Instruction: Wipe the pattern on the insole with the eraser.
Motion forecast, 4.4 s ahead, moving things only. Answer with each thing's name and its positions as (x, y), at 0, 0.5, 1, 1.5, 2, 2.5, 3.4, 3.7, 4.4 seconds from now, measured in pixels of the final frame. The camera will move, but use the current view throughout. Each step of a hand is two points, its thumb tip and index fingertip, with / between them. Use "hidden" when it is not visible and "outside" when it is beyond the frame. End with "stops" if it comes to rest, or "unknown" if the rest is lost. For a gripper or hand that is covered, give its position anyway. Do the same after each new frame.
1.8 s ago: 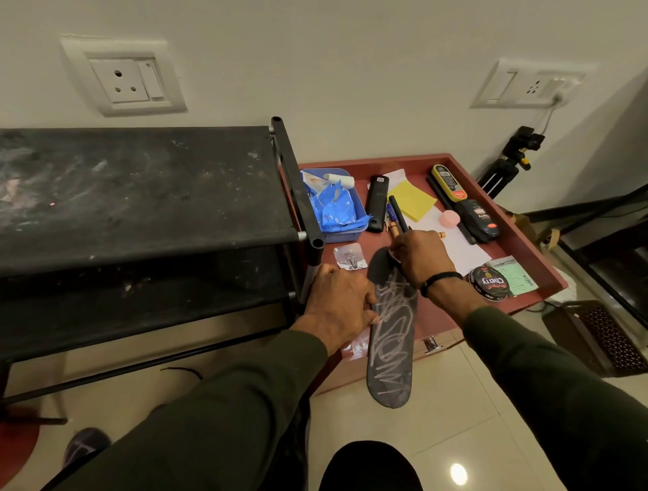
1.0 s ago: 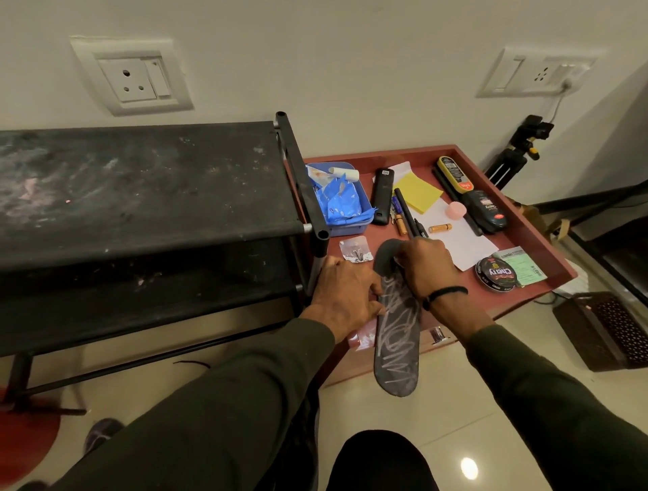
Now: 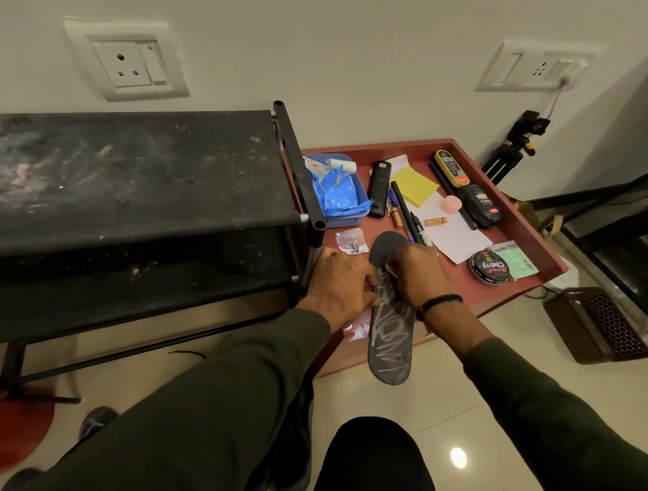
black insole: (391, 309) (390, 308) (392, 308) (387, 310) (392, 314) (393, 310) (396, 307) (395, 307) (396, 296)
crumpled pink wipe (eraser): hidden hidden hidden hidden (375, 257) hidden hidden hidden (406, 282)
left hand: (386, 295)/(377, 278) (383, 293)/(373, 277) (384, 294)/(370, 288) (384, 292)/(364, 287) (373, 284)/(360, 285) (387, 291)/(361, 286) (391, 290)/(390, 258) (391, 293)/(389, 263) (389, 286)/(379, 255)
right hand: (397, 265)/(393, 269) (392, 290)/(390, 293) (386, 266)/(377, 265) (387, 292)/(380, 293) (385, 258)/(378, 256) (397, 246)/(391, 245) (404, 246)/(404, 245) (413, 244)/(413, 243) (416, 283)/(407, 282)

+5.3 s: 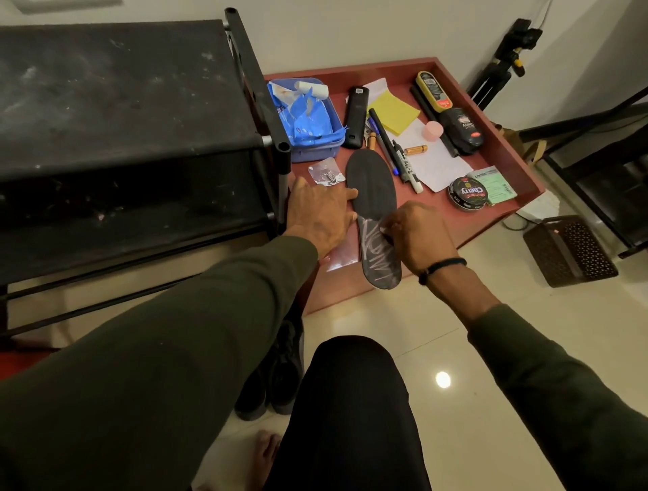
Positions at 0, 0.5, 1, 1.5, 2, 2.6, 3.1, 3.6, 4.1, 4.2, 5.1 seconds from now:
crumpled pink wipe (eraser): (383, 230) (373, 231) (363, 233) (358, 217) (360, 246) (367, 252) (371, 243) (365, 183) (364, 158) (371, 170) (396, 259)
left hand: (357, 207)/(351, 184) (357, 208)/(350, 185) (357, 208)/(350, 186) (343, 198)/(349, 188) (353, 204)/(351, 186) (362, 209)/(349, 190) stops
right hand: (395, 230)/(385, 228) (383, 229)/(380, 230) (375, 232)/(371, 234) (363, 218)/(373, 207) (368, 249)/(361, 248) (378, 260)/(371, 259) (381, 250)/(374, 251) (370, 180)/(371, 177) (365, 158)/(367, 151) (373, 168)/(374, 164) (398, 260)/(394, 253)

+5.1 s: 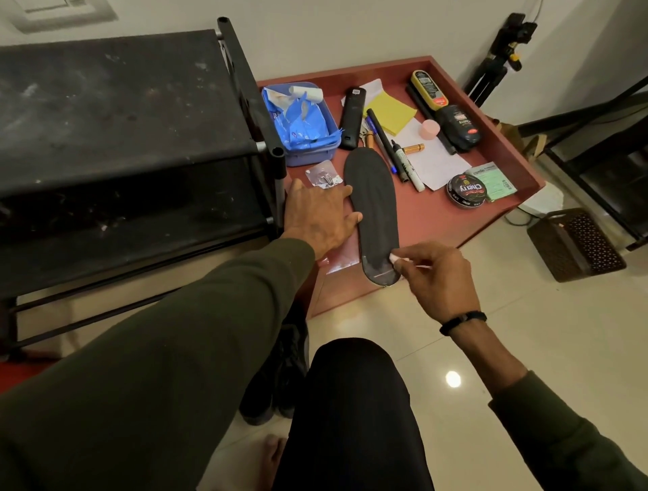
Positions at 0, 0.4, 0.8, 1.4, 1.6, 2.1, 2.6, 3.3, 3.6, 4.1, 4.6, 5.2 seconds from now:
black insole: (376, 216) (366, 189) (366, 192) (366, 194) (366, 191) (367, 193) (363, 190) (366, 191) (366, 184) (367, 191) stops
crumpled pink wipe (eraser): (396, 259) (384, 217) (375, 223) (369, 226) (371, 223) (364, 252) (361, 217) (359, 235) (357, 243) (355, 257) (377, 221) (376, 219)
left hand: (360, 209)/(345, 185) (349, 197)/(348, 178) (349, 202)/(350, 187) (350, 205)/(348, 188) (350, 203)/(347, 186) (350, 202)/(347, 184) (347, 197)/(349, 187) (345, 199)/(346, 186) (339, 189)/(341, 194) (350, 199)/(348, 186) stops
right hand: (398, 260)/(394, 254) (383, 213)/(383, 212) (386, 219)/(381, 218) (363, 223)/(379, 241) (369, 217)/(373, 213) (368, 249)/(365, 248) (366, 212)/(364, 213) (356, 238)/(348, 240) (343, 205)/(339, 201) (366, 256)/(361, 259) (387, 218)/(380, 216) (383, 218)/(382, 218)

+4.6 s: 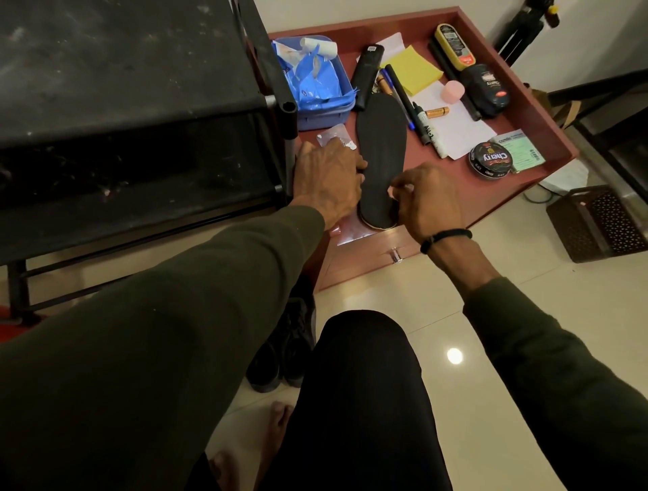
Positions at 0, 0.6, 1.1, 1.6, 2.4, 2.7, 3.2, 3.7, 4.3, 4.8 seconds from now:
crumpled pink wipe (eraser): (392, 191) (391, 189) (364, 224) (375, 203) (399, 161) (396, 136) (375, 93) (365, 128) (414, 255) (458, 247)
left hand: (363, 167)/(361, 150) (363, 167)/(360, 154) (363, 167)/(358, 154) (368, 167)/(360, 155) (372, 170)/(361, 154) (370, 169)/(360, 154) (369, 168)/(360, 155) (364, 168)/(359, 162) (408, 190)/(357, 166) (415, 204)/(391, 194)
right hand: (404, 188)/(395, 186) (399, 188)/(397, 189) (372, 224)/(367, 228) (369, 202)/(366, 206) (407, 158)/(404, 156) (403, 132)/(401, 132) (381, 87)/(383, 84) (374, 123)/(367, 122) (420, 253)/(418, 245) (468, 258)/(457, 242)

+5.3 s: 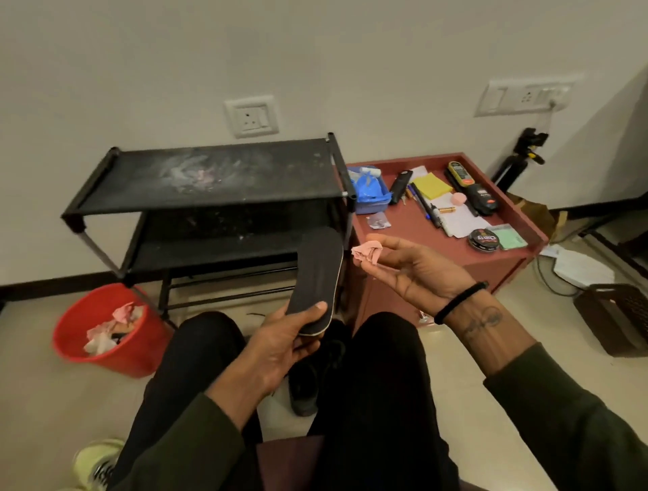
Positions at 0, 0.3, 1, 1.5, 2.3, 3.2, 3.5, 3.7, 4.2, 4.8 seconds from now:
black insole: (316, 281) (270, 321) (273, 355) stops
grey insole with looped scribbles: hidden (239, 362) (239, 362) (243, 360) (248, 333) (235, 298) (220, 284) (202, 267) (240, 221) (255, 218)
crumpled pink wipe (eraser): (367, 252) (302, 285) (268, 305) (260, 308) (262, 290) (296, 282) (285, 278) (285, 280) (279, 220) (269, 175)
left hand: (328, 308)/(322, 303) (279, 332)/(272, 334) (281, 369)/(274, 375) (255, 389)/(228, 392) (257, 343)/(255, 353) (229, 299)/(229, 305) (209, 296)/(209, 297) (193, 280)/(190, 279) (234, 229)/(230, 229) (260, 227)/(249, 209)
right hand: (379, 261)/(365, 243) (302, 284)/(300, 281) (271, 303)/(271, 296) (263, 304)/(262, 298) (266, 289)/(265, 282) (300, 284)/(298, 278) (288, 278)/(285, 270) (284, 279)/(285, 271) (283, 217)/(283, 210) (268, 175)/(268, 172)

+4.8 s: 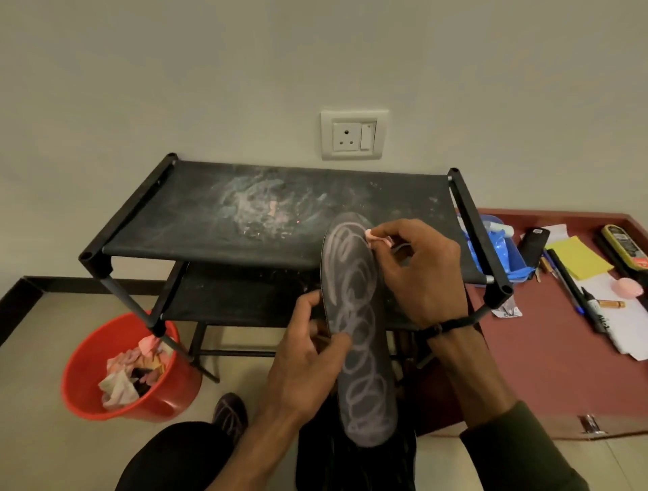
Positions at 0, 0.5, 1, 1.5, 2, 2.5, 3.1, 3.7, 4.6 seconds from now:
grey insole with looped scribbles: (358, 329) (351, 332) (350, 329) (359, 339) (353, 344) (350, 348) (343, 351) (342, 342) (461, 439)
crumpled pink wipe (eraser): (377, 238) (358, 248) (337, 257) (358, 251) (367, 249) (326, 274) (316, 279) (323, 265) (494, 224)
left hand: (354, 325)/(338, 288) (327, 282)/(326, 277) (324, 282)/(325, 275) (330, 291)/(327, 287) (327, 296)/(325, 291) (326, 300)/(326, 293) (324, 296)/(325, 293) (325, 299)/(323, 291) (418, 353)/(419, 347)
right hand: (376, 238)/(376, 234) (363, 251)/(365, 248) (350, 258)/(348, 261) (368, 249)/(364, 253) (371, 249)/(371, 247) (332, 274)/(332, 272) (320, 279)/(319, 276) (330, 261)/(325, 259) (498, 218)/(496, 213)

